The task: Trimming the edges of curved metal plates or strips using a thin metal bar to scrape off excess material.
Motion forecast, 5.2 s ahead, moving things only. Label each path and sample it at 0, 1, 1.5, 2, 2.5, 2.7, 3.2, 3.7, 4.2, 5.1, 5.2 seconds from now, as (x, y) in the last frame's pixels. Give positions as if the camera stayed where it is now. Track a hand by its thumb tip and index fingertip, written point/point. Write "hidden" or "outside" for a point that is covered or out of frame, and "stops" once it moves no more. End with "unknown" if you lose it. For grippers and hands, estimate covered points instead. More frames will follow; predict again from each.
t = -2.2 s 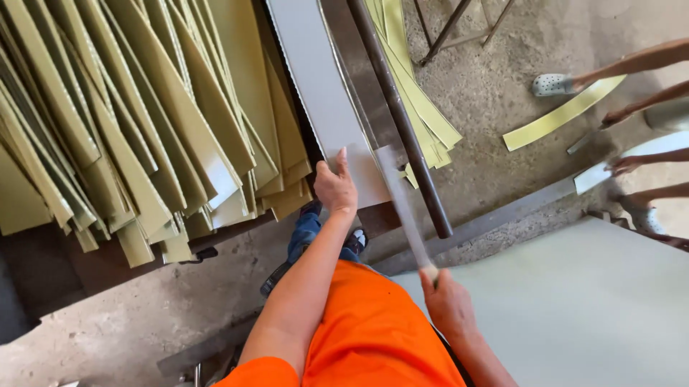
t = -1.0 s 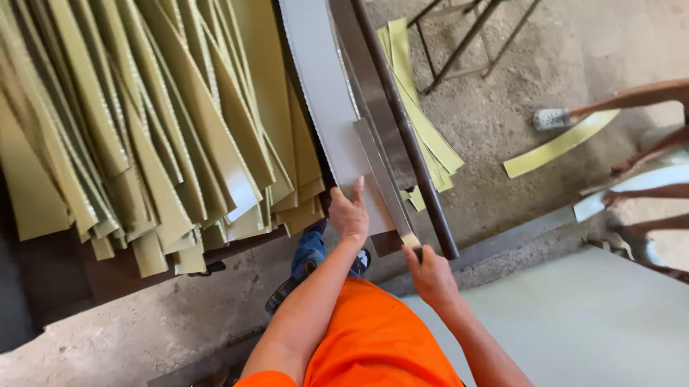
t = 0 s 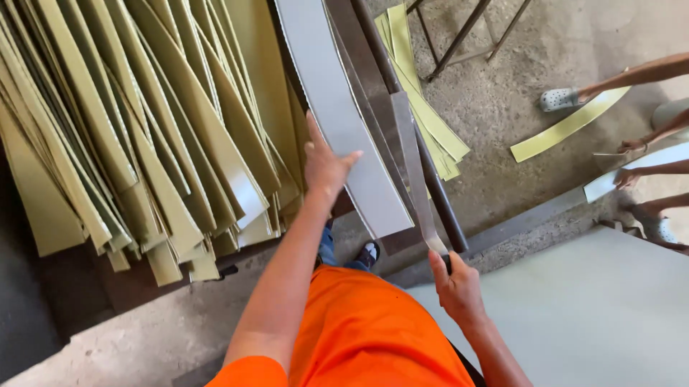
curved gray metal strip: (320, 67) (325, 73) (326, 78) (356, 160) (362, 154) (361, 149) (366, 152) (362, 155) (367, 164) (365, 159) (365, 156)
thin flat metal bar with black handle: (418, 188) (409, 114) (405, 153) (455, 223) (402, 170) (430, 125) (467, 167) (415, 173) (428, 93) (419, 88) (392, 125)
left hand: (360, 156)/(306, 115) (370, 170)/(332, 105) (370, 173)/(333, 109) (370, 180)/(335, 105) (373, 181)/(338, 101) (373, 182)/(339, 101) (373, 182)/(340, 102) (373, 182)/(342, 103) (352, 139)/(325, 59) stops
right hand: (435, 259)/(444, 275) (416, 176)/(428, 190) (417, 199)/(432, 212) (449, 279)/(472, 292) (423, 220)/(442, 234) (430, 202)/(446, 222) (442, 236)/(453, 248) (430, 233)/(445, 247) (426, 182)/(437, 198) (408, 172)/(418, 188) (407, 177)/(420, 182)

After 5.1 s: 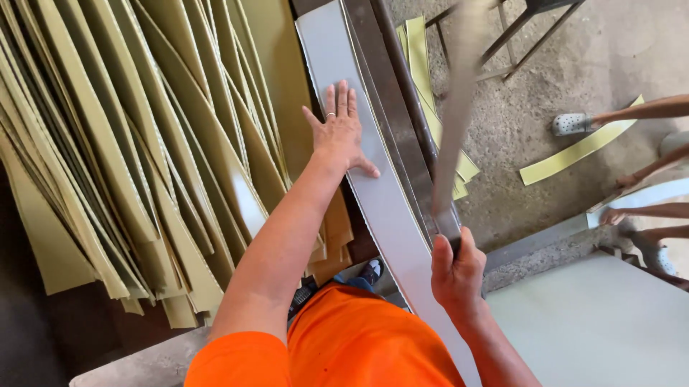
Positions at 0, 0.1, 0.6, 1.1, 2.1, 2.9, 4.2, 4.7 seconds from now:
curved gray metal strip: (384, 204) (385, 200) (386, 200) (390, 206) (381, 200) (383, 197) (383, 133) (346, 69)
thin flat metal bar with black handle: (452, 140) (416, 170) (410, 155) (486, 75) (384, 100) (386, 109) (463, 232) (487, 258)
left hand: (373, 181)/(347, 87) (374, 180)/(348, 86) (376, 178)/(351, 85) (366, 148)/(336, 52) (360, 147)/(330, 53) (363, 143)/(332, 47) (346, 216)/(326, 235) (404, 186)/(395, 159)
right hand: (431, 234)/(439, 245) (428, 232)/(440, 234) (420, 225)/(431, 241) (454, 162)/(454, 179) (401, 160)/(417, 176) (406, 171)/(419, 189) (470, 305)/(480, 311) (494, 323)/(494, 316)

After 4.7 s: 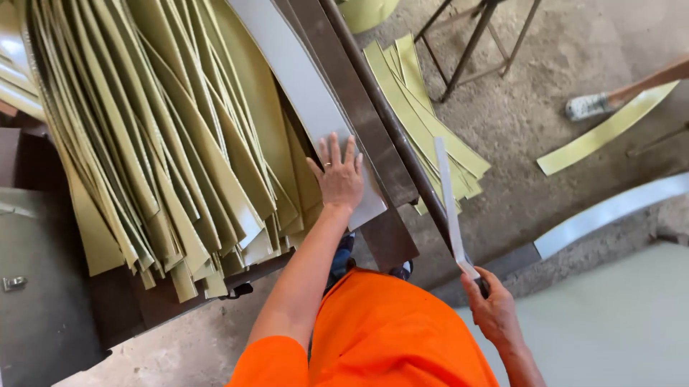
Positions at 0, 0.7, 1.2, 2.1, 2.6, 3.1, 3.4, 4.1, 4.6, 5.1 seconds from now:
curved gray metal strip: (289, 67) (291, 81) (293, 83) (298, 92) (298, 89) (307, 102) (306, 103) (303, 96) stops
thin flat metal bar with black handle: (451, 215) (425, 255) (461, 241) (427, 239) (426, 217) (401, 219) (416, 219) (416, 201) (427, 187) (402, 210)
left hand: (362, 158)/(351, 137) (363, 167)/(354, 145) (361, 169)/(352, 147) (360, 167)/(350, 144) (362, 168)/(352, 147) (376, 206)/(347, 152) (373, 205)/(347, 152) (374, 207)/(346, 151) (367, 204)/(335, 139) (367, 203)/(336, 138)
right hand: (466, 277)/(470, 274) (455, 288)/(472, 313) (478, 279)/(486, 306) (440, 279)/(453, 300) (440, 259)/(453, 284) (420, 260)/(435, 280) (432, 251)/(439, 273) (424, 234)/(434, 254) (443, 215)/(444, 240) (421, 249)/(435, 272)

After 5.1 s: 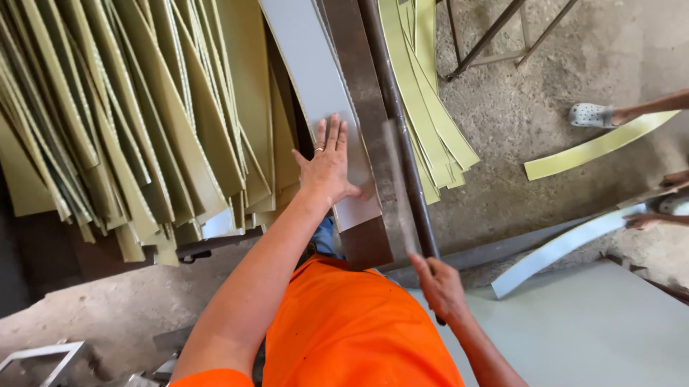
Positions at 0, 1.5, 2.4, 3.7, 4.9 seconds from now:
curved gray metal strip: (312, 62) (309, 66) (332, 93) (324, 89) (333, 132)
thin flat metal bar with black handle: (404, 210) (410, 132) (449, 240) (454, 232) (423, 262)
left hand: (367, 199)/(345, 118) (380, 208)/(355, 133) (378, 244)/(369, 160) (375, 242)/(361, 158) (376, 240)/(360, 156)
right hand: (415, 257)/(426, 283) (387, 195)/(406, 203) (443, 308)/(450, 317) (435, 282)/(431, 308) (418, 335)/(422, 332)

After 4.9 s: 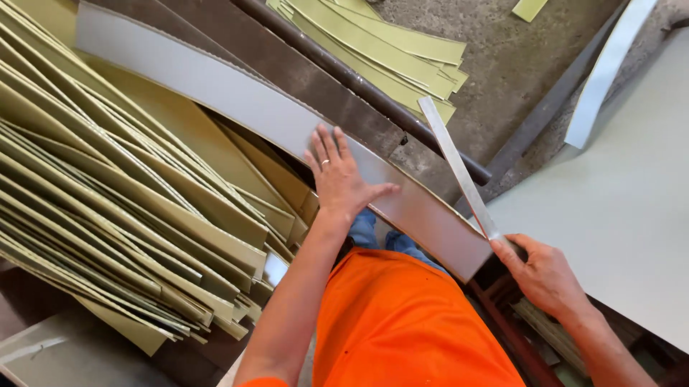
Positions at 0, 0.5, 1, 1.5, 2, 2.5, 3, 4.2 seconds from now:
curved gray metal strip: (296, 129) (290, 119) (299, 124) (294, 120) (302, 117) (308, 135) (330, 148) (328, 145)
thin flat metal bar with black handle: (461, 177) (441, 223) (506, 202) (430, 212) (442, 165) (479, 142) (450, 175) (468, 129)
left hand: (401, 191)/(335, 131) (406, 201)/(348, 139) (408, 204)/(346, 142) (410, 204)/(343, 140) (399, 204)/(340, 140) (408, 203)/(348, 132) (401, 203)/(342, 137) (401, 198)/(334, 132)
right hand: (498, 247)/(504, 240) (489, 267)/(492, 270) (514, 236)/(517, 257) (480, 227)/(486, 246) (467, 225)/(482, 239) (498, 208)/(501, 227) (483, 233)/(487, 240) (468, 168)/(469, 188)

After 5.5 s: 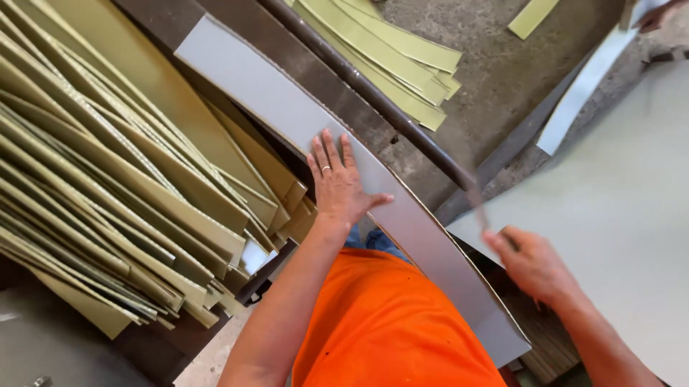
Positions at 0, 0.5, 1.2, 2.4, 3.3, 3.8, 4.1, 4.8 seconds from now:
curved gray metal strip: (366, 172) (367, 178) (375, 182) (370, 184) (361, 175) (382, 191) (396, 213) (395, 215)
thin flat metal bar with black handle: (474, 199) (460, 193) (502, 122) (467, 133) (411, 123) (429, 154) (460, 164) (396, 158)
left hand: (391, 202)/(337, 136) (390, 199)/(336, 136) (378, 192)/(327, 123) (362, 167)/(300, 104) (355, 162)/(291, 95) (328, 135)/(261, 66) (356, 163)/(292, 94) (358, 166)/(294, 98)
right hand: (482, 246)/(493, 258) (472, 211)/(477, 235) (515, 189)/(515, 206) (474, 169)/(489, 195) (423, 147)/(438, 168) (423, 213)/(455, 217) (465, 221)/(488, 237) (428, 179)/(447, 195)

